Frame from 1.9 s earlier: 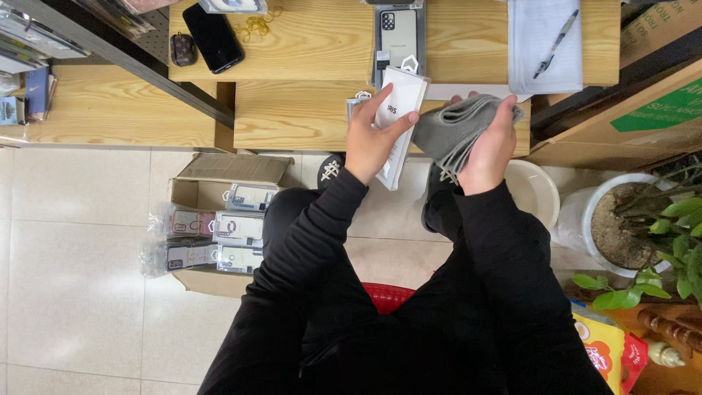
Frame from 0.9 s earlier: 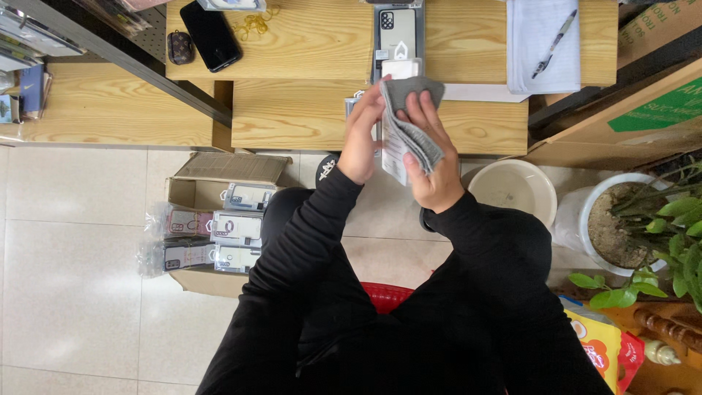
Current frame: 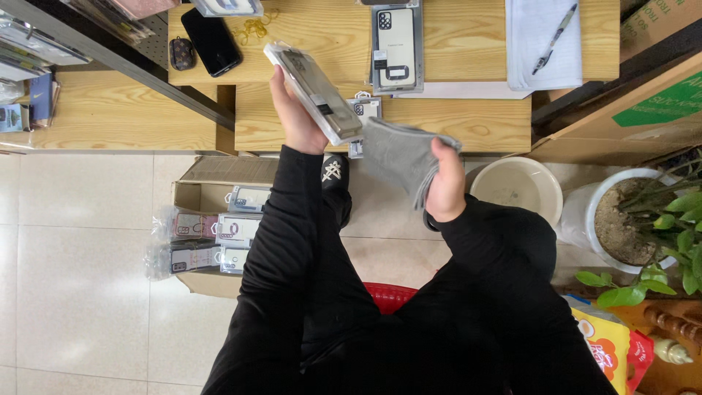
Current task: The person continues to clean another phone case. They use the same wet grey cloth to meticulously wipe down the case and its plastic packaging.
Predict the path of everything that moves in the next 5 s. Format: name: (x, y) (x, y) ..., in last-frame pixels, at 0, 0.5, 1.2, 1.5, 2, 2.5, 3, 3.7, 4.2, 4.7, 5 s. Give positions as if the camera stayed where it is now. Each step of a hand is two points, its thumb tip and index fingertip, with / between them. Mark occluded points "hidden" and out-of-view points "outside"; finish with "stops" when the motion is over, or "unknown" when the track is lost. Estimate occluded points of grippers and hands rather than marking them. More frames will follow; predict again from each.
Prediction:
grey cleaning cloth: (404, 157) (425, 105) (376, 146) (364, 166) (378, 150) (382, 147) (407, 134) (431, 146) (429, 145) (440, 134) (449, 133)
packaged rose-gold trim phone case: (315, 93) (403, 143) (373, 105) (337, 95) (349, 102) (335, 111) (328, 106) (355, 126) (359, 126) (376, 128) (378, 104)
left hand: (280, 72)/(313, 68) (399, 112)/(429, 101) (336, 86)/(398, 87) (291, 76)/(351, 64) (312, 96)/(361, 93) (312, 105)/(350, 91) (276, 100)/(320, 82) (366, 172)/(338, 98) (398, 175)/(336, 97) (396, 157)/(395, 142) (352, 126)/(357, 94)
right hand: (436, 146)/(419, 141) (408, 143)/(417, 89) (361, 192)/(347, 156) (362, 204)/(342, 175) (375, 197)/(372, 152) (361, 192)/(372, 148) (426, 140)/(423, 125) (454, 145)/(432, 124) (451, 130)/(424, 112) (464, 129)/(447, 115) (455, 117)/(449, 103)

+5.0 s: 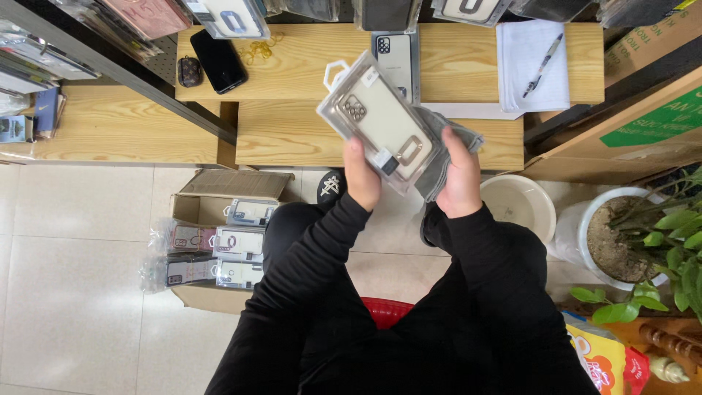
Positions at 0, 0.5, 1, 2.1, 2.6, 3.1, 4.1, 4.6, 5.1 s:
grey cleaning cloth: (444, 151) (365, 174) (431, 121) (436, 121) (395, 167) (429, 128) (366, 177) (414, 167) (381, 163)
packaged rose-gold trim phone case: (376, 123) (363, 118) (405, 173) (402, 157) (340, 110) (406, 177) (356, 120) (338, 118) (345, 127)
left hand: (351, 143)/(357, 113) (324, 105)/(375, 97) (399, 146)/(424, 132) (386, 131)/(404, 99) (297, 93)/(328, 72) (406, 134)/(424, 114) (315, 94)/(367, 89) (291, 100)/(328, 86) (303, 109)/(347, 92)
right hand: (449, 137)/(444, 123) (354, 225)/(342, 182) (413, 168)/(421, 112) (425, 147)/(441, 106) (408, 161)/(405, 136) (412, 162)/(415, 114) (361, 216)/(347, 192) (425, 173)/(418, 161) (364, 203)/(360, 178)

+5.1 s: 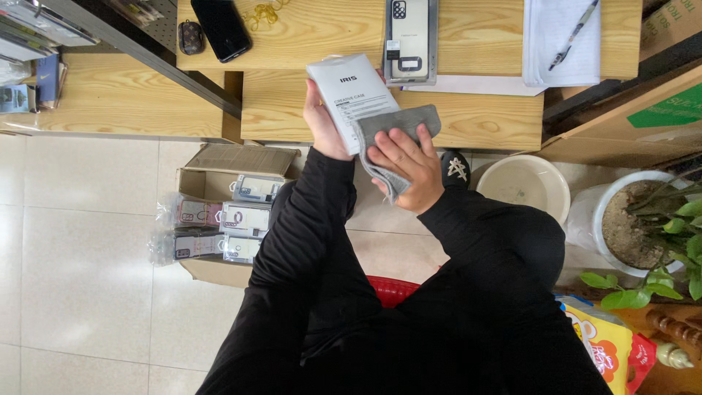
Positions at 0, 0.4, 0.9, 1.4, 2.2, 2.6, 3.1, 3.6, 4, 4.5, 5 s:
grey cleaning cloth: (393, 140) (421, 128) (378, 152) (445, 112) (461, 117) (461, 114) (464, 115) (403, 124) (366, 164) (392, 142) (425, 131)
packaged rose-gold trim phone case: (355, 101) (344, 94) (374, 92) (412, 154) (430, 128) (422, 128) (384, 116) (394, 133) (350, 98) (362, 98) (342, 91)
left hand: (311, 80)/(358, 63) (292, 74)/(344, 51) (338, 75)/(381, 60) (409, 132)/(435, 94) (429, 171)/(442, 85) (433, 182)/(432, 84) (375, 109)/(387, 61) (380, 87)/(416, 88) (309, 60)/(356, 53) (325, 79)/(358, 70) (294, 69)/(326, 66)
right hand: (373, 182)/(370, 156) (435, 135)/(429, 117) (366, 205)/(351, 161) (428, 161)/(439, 97) (472, 136)/(461, 86) (461, 118)/(452, 83) (495, 108)/(477, 84) (396, 170)/(390, 121) (392, 197)/(364, 162) (387, 190)/(382, 140) (447, 122)/(449, 117)

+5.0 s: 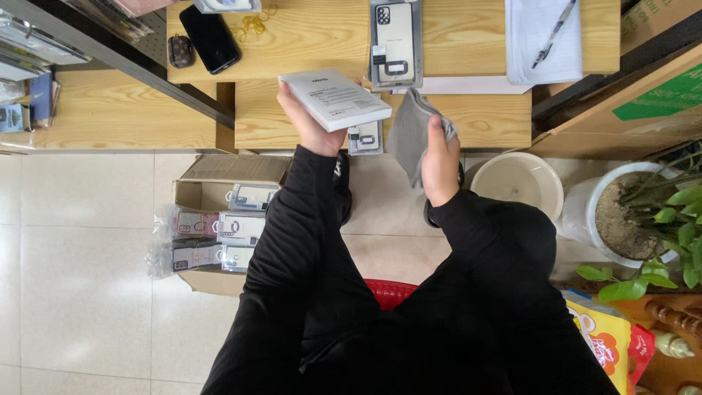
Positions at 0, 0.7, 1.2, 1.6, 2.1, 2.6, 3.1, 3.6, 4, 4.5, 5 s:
grey cleaning cloth: (412, 134) (404, 156) (416, 112) (414, 111) (426, 114) (425, 109) (439, 101) (438, 151) (419, 226) (450, 206) (446, 205)
packaged rose-gold trim phone case: (332, 99) (374, 77) (396, 38) (394, 40) (388, 52) stops
packaged blue trim phone case: (365, 134) (365, 134) (365, 134) (365, 134) (365, 134) (365, 134) (365, 134) (365, 134) (294, 176) (347, 303) outside
left hand: (281, 79)/(313, 75) (381, 75)/(339, 62) (403, 92)/(383, 53) (395, 95)/(379, 40) (385, 105)/(383, 71) (375, 91)/(355, 58) (253, 61)/(211, 20) (372, 159)/(358, 151) (379, 181)/(349, 151) (418, 229)/(380, 197) (412, 255)/(385, 205)
right hand: (433, 124)/(436, 119) (417, 123)/(408, 122) (428, 76)/(427, 86) (424, 74)/(410, 84) (443, 74)/(444, 96) (440, 66)/(427, 80) (462, 65)/(437, 76) (458, 127)/(455, 137) (431, 195)/(428, 224) (467, 184)/(469, 204) (438, 195)/(438, 202)

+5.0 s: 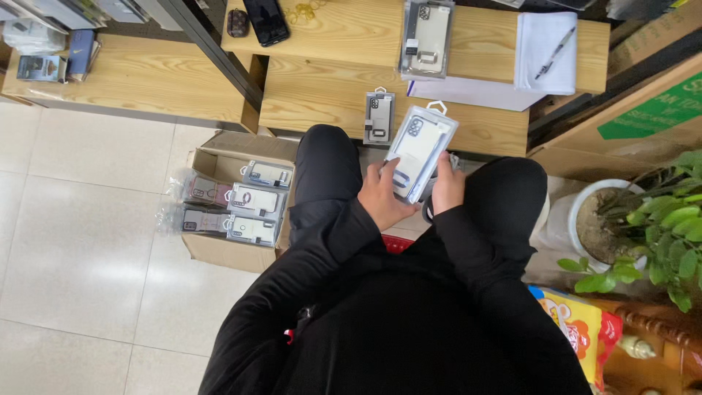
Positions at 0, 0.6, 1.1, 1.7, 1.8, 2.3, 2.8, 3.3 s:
grey cleaning cloth: (448, 167) (437, 187) (430, 194) (422, 178) (407, 175) (420, 153) (398, 175) (404, 177)
packaged blue trim phone case: (418, 151) (395, 186) (373, 185) (386, 198) (379, 203) (388, 192) (376, 204) (390, 198)
left hand: (416, 208)/(396, 161) (378, 169)/(404, 161) (345, 158)/(402, 153) (361, 172)/(412, 166) (363, 171)/(410, 158) (372, 204)/(409, 153) (375, 191)/(395, 150) (370, 167)/(398, 156)
right hand: (442, 153)/(440, 168) (420, 180)/(413, 185) (444, 176)/(442, 179) (434, 246)/(415, 170) (398, 256)/(382, 179) (412, 188)/(437, 139) (388, 240)/(382, 182) (374, 230)/(367, 186)

